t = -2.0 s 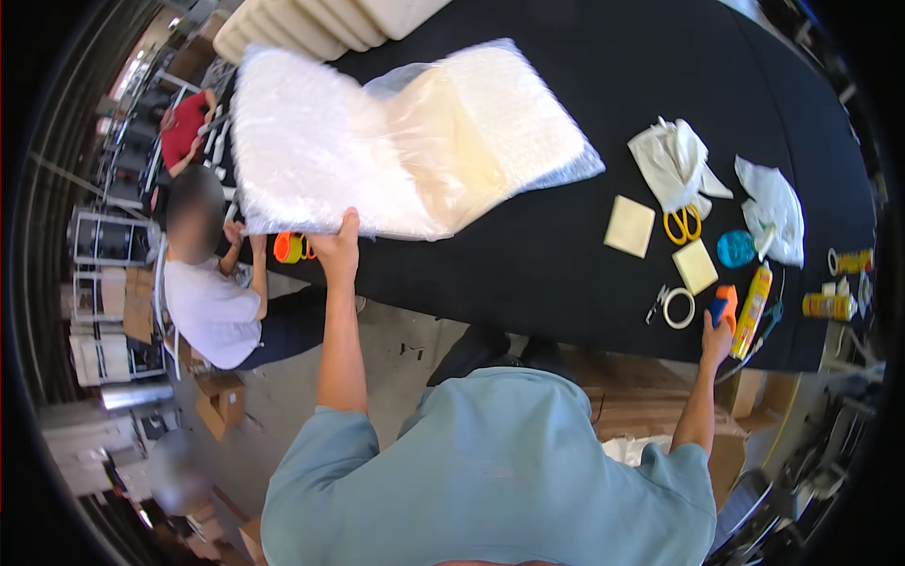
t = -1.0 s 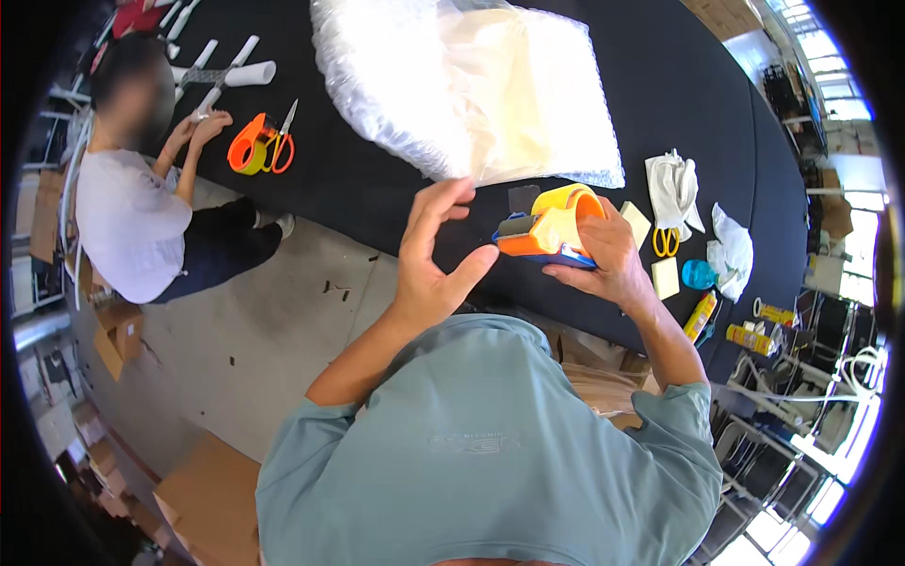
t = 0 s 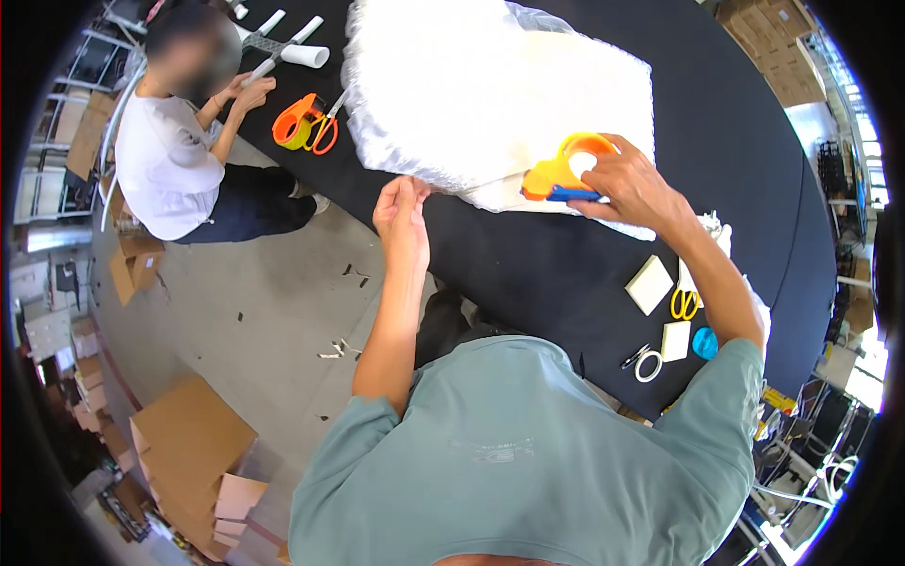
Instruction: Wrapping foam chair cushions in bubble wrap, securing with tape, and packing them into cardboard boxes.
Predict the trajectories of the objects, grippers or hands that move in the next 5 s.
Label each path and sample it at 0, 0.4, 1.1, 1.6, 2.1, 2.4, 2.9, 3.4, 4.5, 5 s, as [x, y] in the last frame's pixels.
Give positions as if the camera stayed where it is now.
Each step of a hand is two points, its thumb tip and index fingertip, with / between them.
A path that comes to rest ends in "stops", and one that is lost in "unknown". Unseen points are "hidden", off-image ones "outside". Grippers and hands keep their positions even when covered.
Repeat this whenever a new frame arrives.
bubble-wrapped cream chair cushion: [495, 113] [508, 95] [500, 101] [514, 99] [508, 86] [520, 85] [565, 91] [565, 129] [541, 149] [519, 170]
orange and blue tape dispenser: [568, 170] [555, 156] [597, 91] [507, 73] [510, 98] [557, 127] [755, 297] [798, 184] [580, 330] [545, 339]
left hand: [405, 185]/[408, 180] [424, 172]/[400, 158] [487, 153]/[458, 136] [441, 183]/[436, 137] [431, 134]/[449, 114] [487, 195]/[493, 175] [387, 54]/[370, 14] [475, 223]/[468, 177] [528, 257]/[524, 206] [504, 331]/[537, 305]
right hand: [577, 202]/[592, 188] [562, 186]/[574, 167] [591, 94]/[587, 109] [484, 84]/[502, 84] [486, 109]/[491, 103] [538, 143]/[534, 137] [746, 283]/[757, 255] [780, 170]/[786, 160] [563, 344]/[571, 333] [515, 368]/[544, 357]

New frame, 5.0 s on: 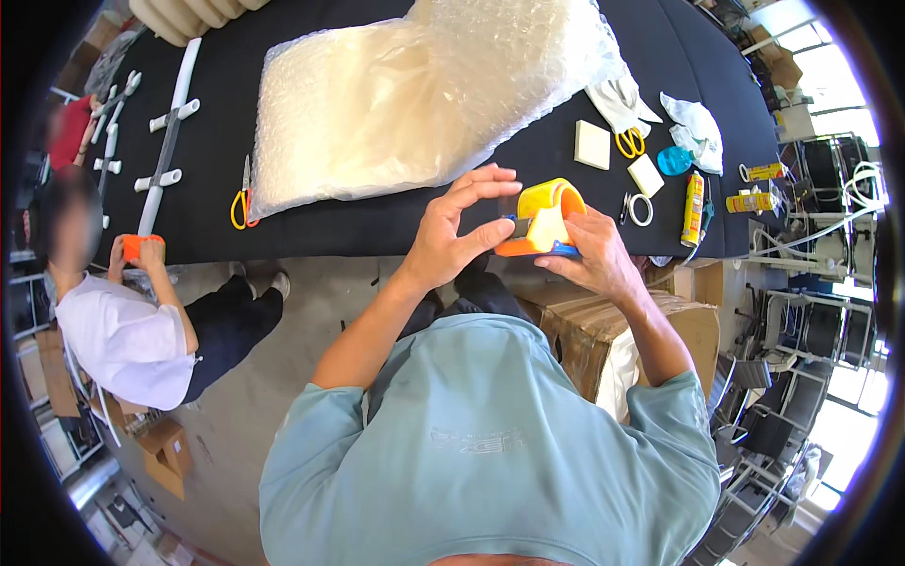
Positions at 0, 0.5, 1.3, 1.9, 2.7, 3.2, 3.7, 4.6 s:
bubble-wrapped cream chair cushion: [424, 96] [424, 96] [438, 90] [450, 69] [443, 64] [453, 53] [426, 71] [455, 61]
orange and blue tape dispenser: [543, 222] [543, 224] [601, 130] [635, 117] [659, 78] [653, 78] [657, 82] [695, 190]
left hand: [506, 230]/[515, 192] [464, 190]/[465, 192] [442, 116]/[392, 100] [530, 128]/[481, 70] [525, 114]/[479, 65] [505, 130]/[454, 73] [363, 86]/[353, 75] [473, 171]/[406, 133]
right hand: [538, 264]/[553, 237] [547, 264]/[565, 238] [570, 183]/[587, 174] [582, 173]/[598, 164] [574, 86]/[560, 96] [501, 64]/[505, 64] [520, 81]/[524, 81] [661, 210]/[668, 212]

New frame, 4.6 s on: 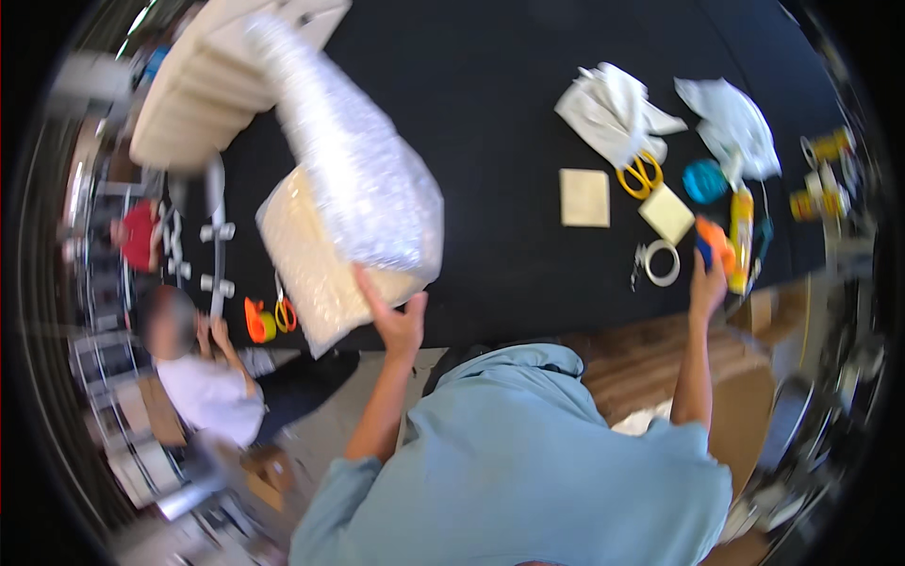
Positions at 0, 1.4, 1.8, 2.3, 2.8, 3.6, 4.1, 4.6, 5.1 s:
bubble-wrapped cream chair cushion: [353, 205] [382, 253] [383, 253] [456, 249] [414, 234] [318, 256] [272, 412] outside outside
orange and blue tape dispenser: [713, 246] [680, 315] [680, 315] [680, 315] [680, 315] hidden hidden hidden hidden
left hand: [422, 290]/[358, 267] [195, 319]/[215, 282] [223, 310]/[232, 279] [353, 346]/[361, 321] [360, 305]/[369, 279] [330, 377]/[343, 334] [328, 537]/[313, 514] outside outside
right hand: [696, 249]/[709, 248] [476, 183]/[482, 177] [483, 182]/[486, 176] [532, 137]/[507, 111] [441, 106]/[442, 134] [406, 149]/[458, 100] [285, 101]/[285, 116] [211, 470]/[225, 472] [309, 559]/[324, 554]

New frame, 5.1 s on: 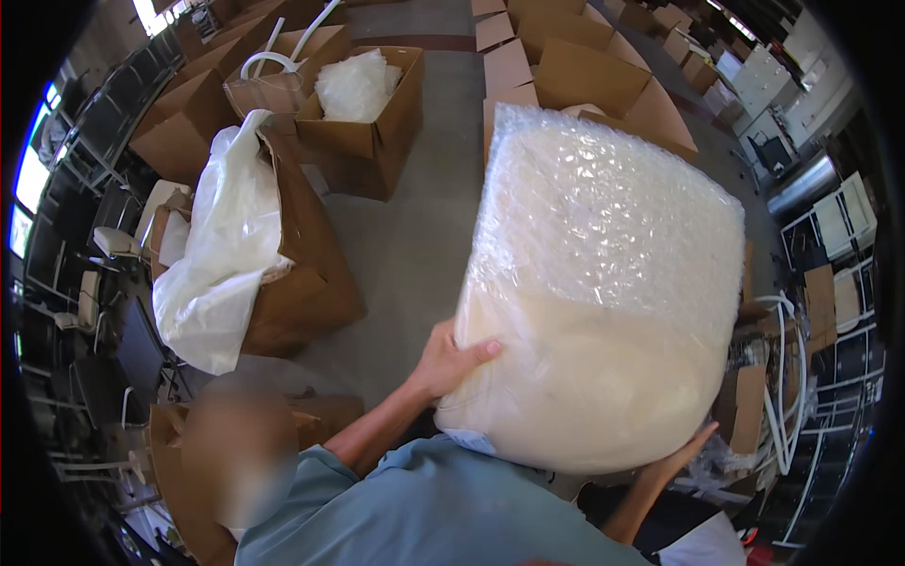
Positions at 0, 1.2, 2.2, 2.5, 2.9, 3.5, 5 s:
bubble-wrapped cream chair cushion: [594, 304] outside outside outside outside outside outside
left hand: [498, 346]/[499, 328] outside outside outside outside outside outside

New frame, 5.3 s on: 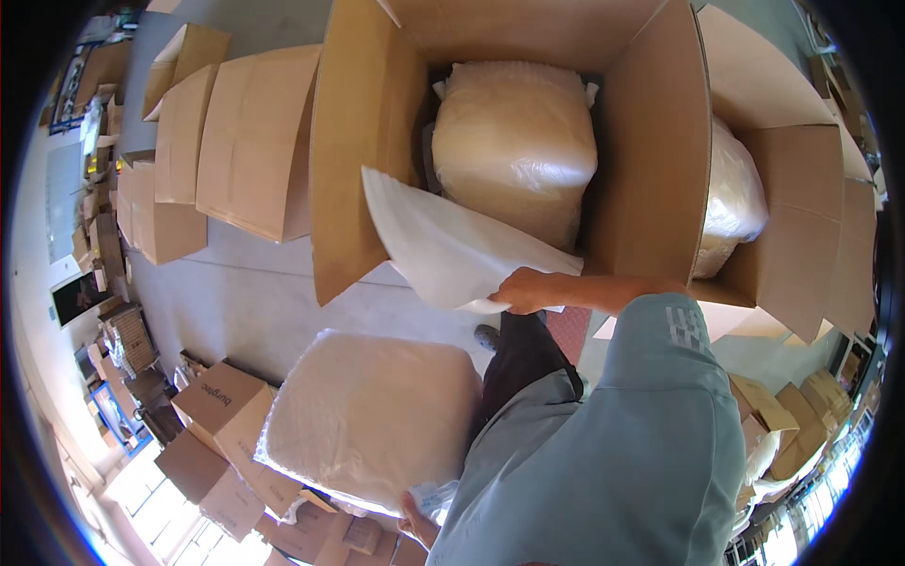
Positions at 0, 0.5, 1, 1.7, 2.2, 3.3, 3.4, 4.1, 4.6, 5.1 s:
bubble-wrapped cream chair cushion: [375, 422] [377, 415] [378, 410] [387, 395] [392, 400] [430, 438] [464, 401] [527, 125] [521, 144] [517, 138]
white foam sheet: [460, 248] [494, 212] [490, 109] [511, 147] [507, 148] hidden hidden hidden hidden hidden
left hand: [402, 494]/[403, 504] [407, 486]/[408, 498] [412, 491]/[415, 499] [428, 488]/[414, 494] [441, 491]/[433, 491] [345, 510]/[311, 472] [302, 466]/[277, 422] [392, 141]/[395, 133] [440, 127]/[426, 120] [489, 183]/[490, 121]
right hand: [513, 305]/[498, 297] [545, 203]/[541, 172] [517, 135]/[508, 93] [534, 188]/[514, 137] [506, 190]/[502, 160] [691, 373]/[646, 342] [740, 315]/[701, 281] [636, 143]/[622, 148] [604, 135]/[613, 139] [544, 192]/[555, 128]

